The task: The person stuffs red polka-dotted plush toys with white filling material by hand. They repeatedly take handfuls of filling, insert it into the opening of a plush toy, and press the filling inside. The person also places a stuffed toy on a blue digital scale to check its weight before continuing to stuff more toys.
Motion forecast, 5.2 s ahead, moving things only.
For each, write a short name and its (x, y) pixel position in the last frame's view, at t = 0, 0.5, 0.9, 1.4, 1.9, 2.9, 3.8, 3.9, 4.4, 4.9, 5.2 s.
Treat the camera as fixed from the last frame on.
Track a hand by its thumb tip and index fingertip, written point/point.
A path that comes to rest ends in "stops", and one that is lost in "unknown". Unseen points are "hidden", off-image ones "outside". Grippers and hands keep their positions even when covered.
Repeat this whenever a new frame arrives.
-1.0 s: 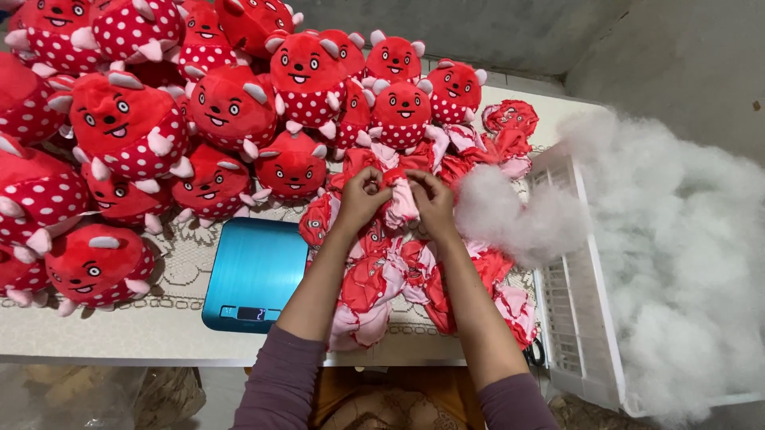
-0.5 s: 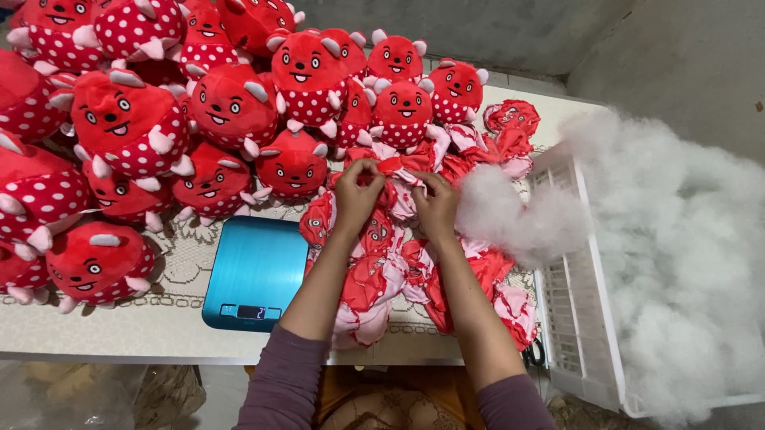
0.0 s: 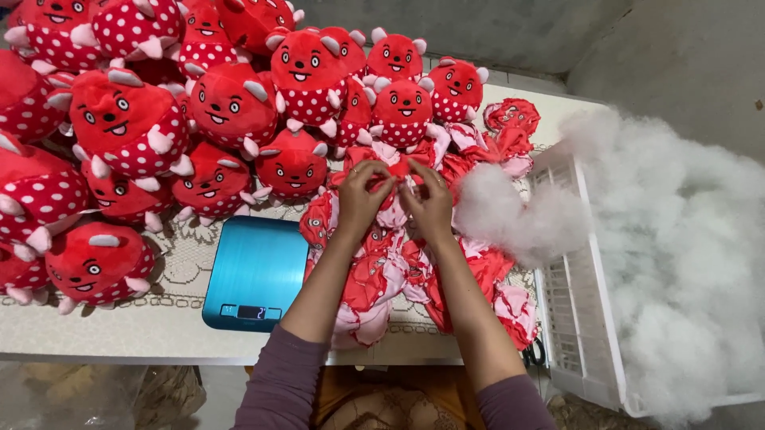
unstuffed red and pink plush toy skin: (396, 193) (410, 187) (408, 191) (401, 189) (398, 202) (401, 208) (413, 206) (413, 206) (428, 203) (418, 204) (390, 198)
left hand: (394, 179)/(388, 178) (411, 186)/(403, 185) (405, 188)/(406, 184) (399, 185)/(397, 166) (387, 186)/(398, 170) (391, 192)/(403, 183) (397, 185)/(404, 180) (399, 193)/(408, 180) (416, 191)/(412, 181) (407, 187)/(405, 183) (387, 184)/(380, 184)
right hand: (399, 187)/(407, 160) (416, 183)/(422, 183) (421, 179)/(423, 177) (410, 178)/(414, 164) (414, 187)/(400, 197) (415, 186)/(420, 184) (422, 184)/(429, 183) (421, 181)/(427, 181) (422, 179)/(424, 182) (405, 182)/(409, 185) (400, 190)/(402, 192)

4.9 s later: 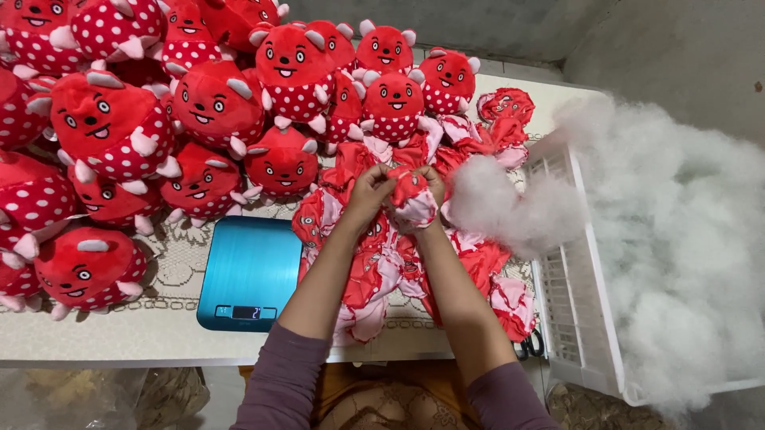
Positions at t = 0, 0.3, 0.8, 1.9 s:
unstuffed red and pink plush toy skin: (411, 197) (382, 192) (398, 198) (383, 201)
left hand: (399, 180)/(397, 176) (379, 178)/(372, 177) (391, 180)/(393, 173) (381, 180)/(374, 177)
right hand: (397, 175)/(401, 178) (392, 184)/(395, 185) (403, 182)/(411, 184) (398, 198)/(394, 192)

